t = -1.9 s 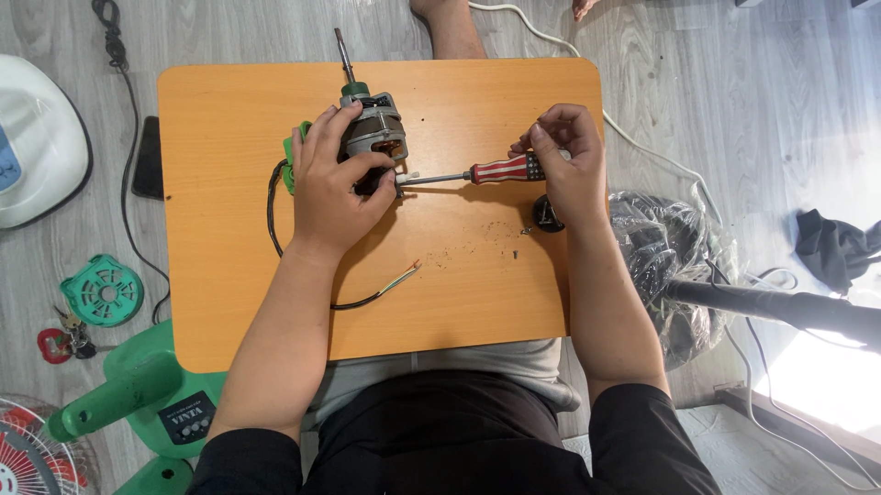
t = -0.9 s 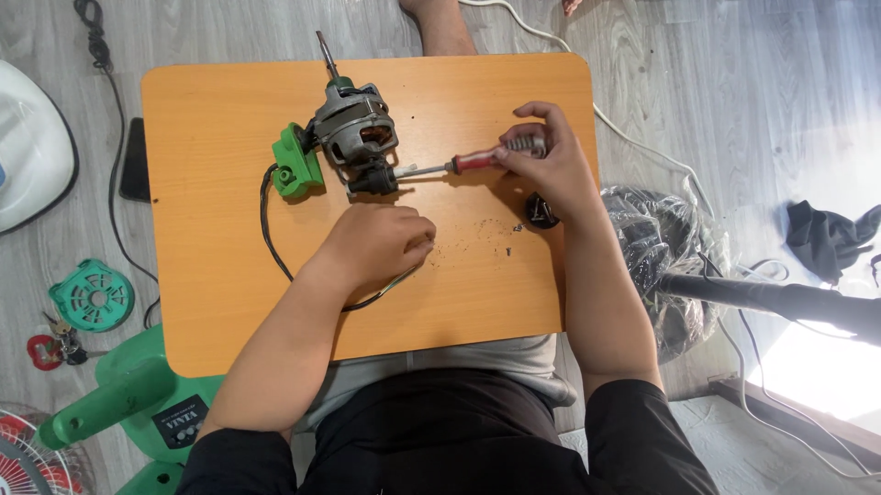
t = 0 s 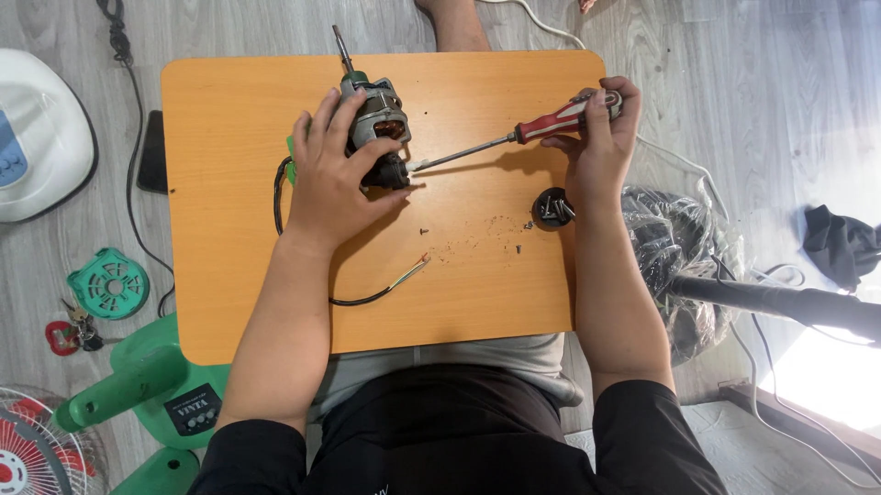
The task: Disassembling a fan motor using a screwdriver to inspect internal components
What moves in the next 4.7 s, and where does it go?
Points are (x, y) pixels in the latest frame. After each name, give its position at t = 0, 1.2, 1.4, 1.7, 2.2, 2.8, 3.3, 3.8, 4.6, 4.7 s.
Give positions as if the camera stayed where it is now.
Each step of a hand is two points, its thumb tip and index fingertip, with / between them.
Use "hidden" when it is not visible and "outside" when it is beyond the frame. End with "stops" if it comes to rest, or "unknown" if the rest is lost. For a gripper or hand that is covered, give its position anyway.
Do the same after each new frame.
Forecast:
left hand: (417, 187)/(398, 147) (413, 187)/(394, 149) (408, 178)/(393, 147) (406, 176)/(393, 147) (404, 182)/(394, 151) stops

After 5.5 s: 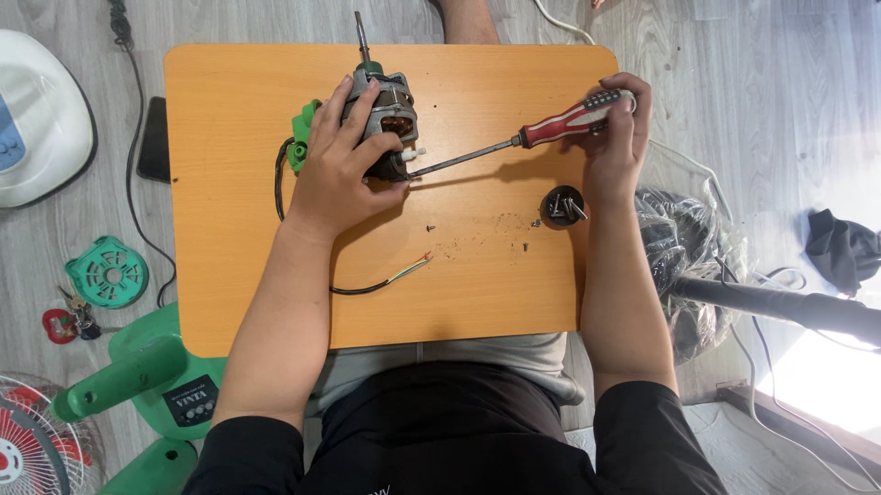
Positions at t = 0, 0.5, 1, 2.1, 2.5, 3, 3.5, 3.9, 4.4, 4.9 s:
right hand: (623, 100)/(611, 82) (608, 126)/(621, 84) (605, 108)/(631, 56) (605, 117)/(624, 65) (594, 116)/(609, 100) (580, 118)/(613, 81) (591, 140)/(631, 80) (587, 140)/(634, 71) (594, 144)/(637, 83) (601, 117)/(614, 85)

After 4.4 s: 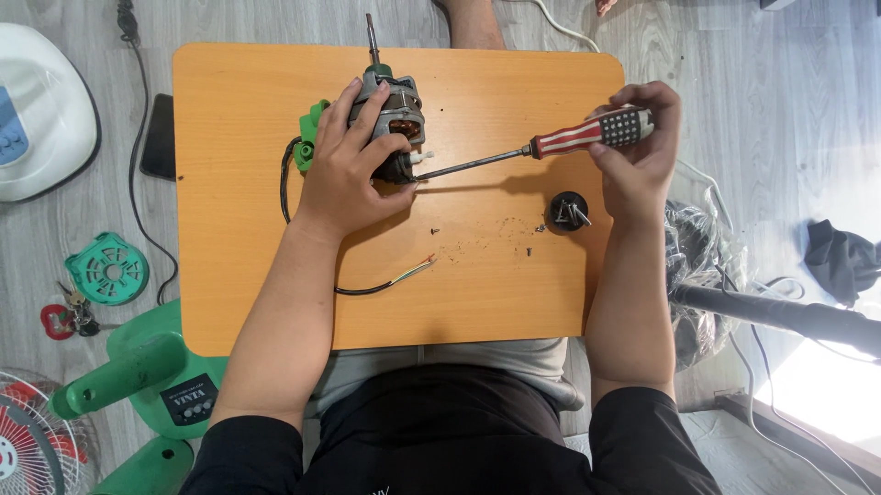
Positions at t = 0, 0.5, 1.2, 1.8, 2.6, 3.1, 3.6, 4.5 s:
screwdriver with flag-pattern handle: (538, 147) (537, 146) (540, 148) (540, 150) (569, 143) (552, 153) (504, 167) (489, 182)
left hand: (413, 175)/(405, 149) (413, 176)/(404, 149) (413, 176)/(404, 148) (418, 179)/(409, 145) (430, 169)/(413, 146) (436, 160)/(416, 133) (435, 159)/(417, 132) (435, 157)/(423, 134)
right hand: (600, 150)/(644, 91) (607, 123)/(621, 92) (593, 138)/(645, 77) (591, 131)/(632, 109) (629, 113)/(659, 97) (598, 115)/(627, 94) (524, 161)/(543, 132) (440, 195)/(438, 130)

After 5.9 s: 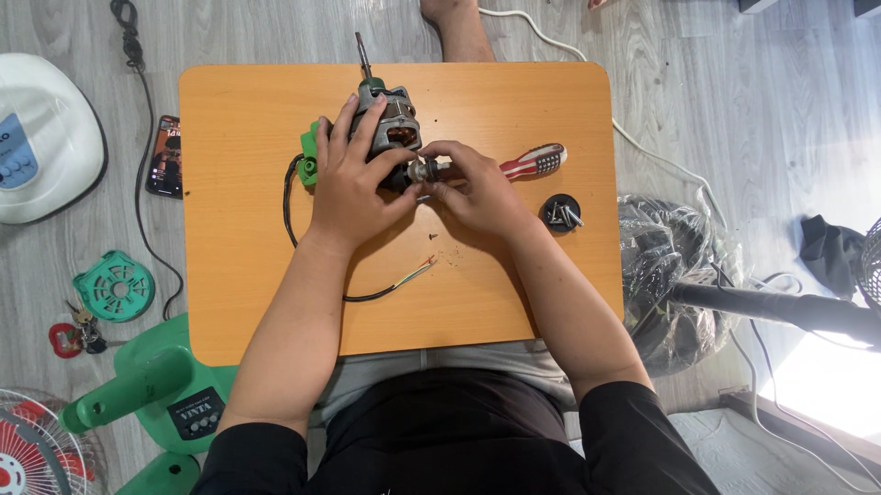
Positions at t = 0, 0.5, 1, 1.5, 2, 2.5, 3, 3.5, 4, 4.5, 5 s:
black gearbox cover: (432, 169) (440, 170) (487, 138) (483, 127) (482, 135) (466, 146) (446, 184) (432, 180) (434, 184) (393, 174) (381, 171)
white plastic gear shaft: (420, 169) (430, 174) (465, 163) stops
left hand: (417, 184)/(412, 156) (429, 181)/(419, 159) (426, 173)/(418, 151) (380, 457)/(398, 419) (309, 493)/(322, 472) (405, 303)/(401, 294) (460, 195)/(460, 161) (444, 188)/(437, 143) (444, 196)/(447, 143) (414, 184)/(400, 148) (393, 174)/(386, 155)
right hand: (428, 192)/(421, 155) (431, 190)/(428, 153) (473, 159)/(484, 118) (470, 151)/(481, 109) (465, 153)/(480, 116) (445, 177)/(465, 117) (444, 198)/(442, 166) (441, 198)/(442, 185) (442, 192)/(440, 178) (438, 226)/(434, 217) (429, 245)/(427, 235)

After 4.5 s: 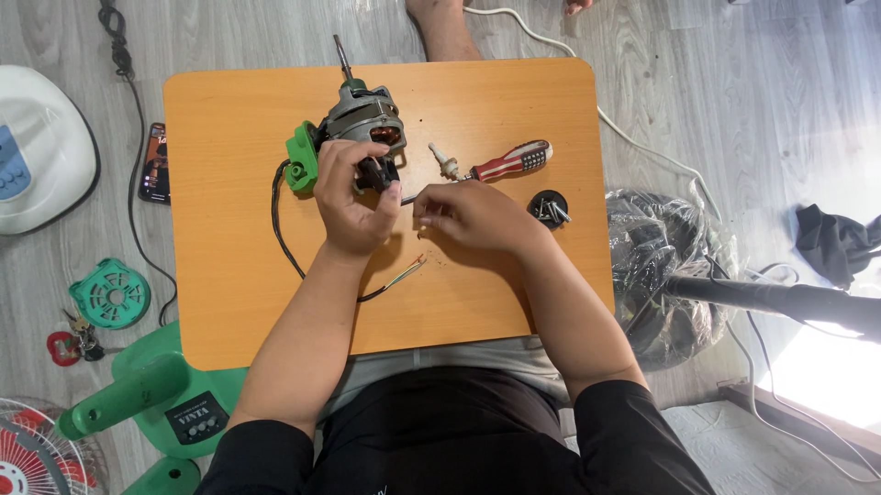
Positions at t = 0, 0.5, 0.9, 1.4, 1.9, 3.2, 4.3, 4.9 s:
black gearbox cover: (379, 173) (367, 170) (377, 173) (394, 164) (431, 170) (418, 156) (392, 158) (421, 175)
white plastic gear shaft: (446, 164) (446, 164) (446, 164) (446, 164) (446, 164) (451, 168) (466, 147) (466, 168)
left hand: (401, 183)/(387, 148) (379, 173)/(373, 154) (399, 182)/(389, 159) (415, 167)/(397, 133) (421, 174)/(428, 137) (415, 166)/(404, 158) (407, 161)/(398, 142) (437, 183)/(434, 156)
right hand: (428, 225)/(424, 215) (420, 244)/(418, 234) (452, 224)/(442, 227) (461, 183)/(457, 169) (451, 174)/(449, 163) (442, 179)/(444, 153) (466, 160)/(457, 123) (458, 189)/(478, 159)

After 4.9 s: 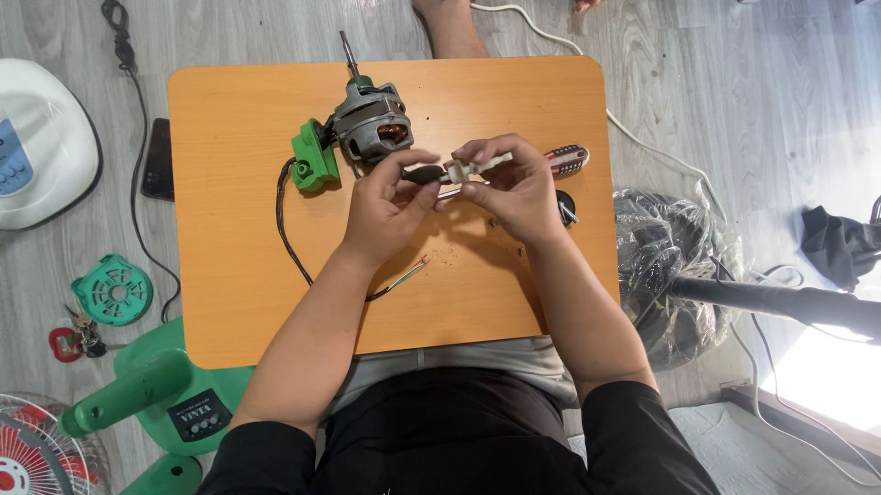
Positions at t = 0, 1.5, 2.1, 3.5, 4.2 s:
left hand: (440, 183)/(437, 156) (449, 187)/(441, 185) (448, 186)/(442, 183) (446, 185)/(441, 152) (446, 188)/(443, 168)
right hand: (461, 189)/(481, 159) (448, 185)/(452, 159) (463, 163)/(465, 153) (456, 169)/(460, 161) (440, 193)/(451, 169)

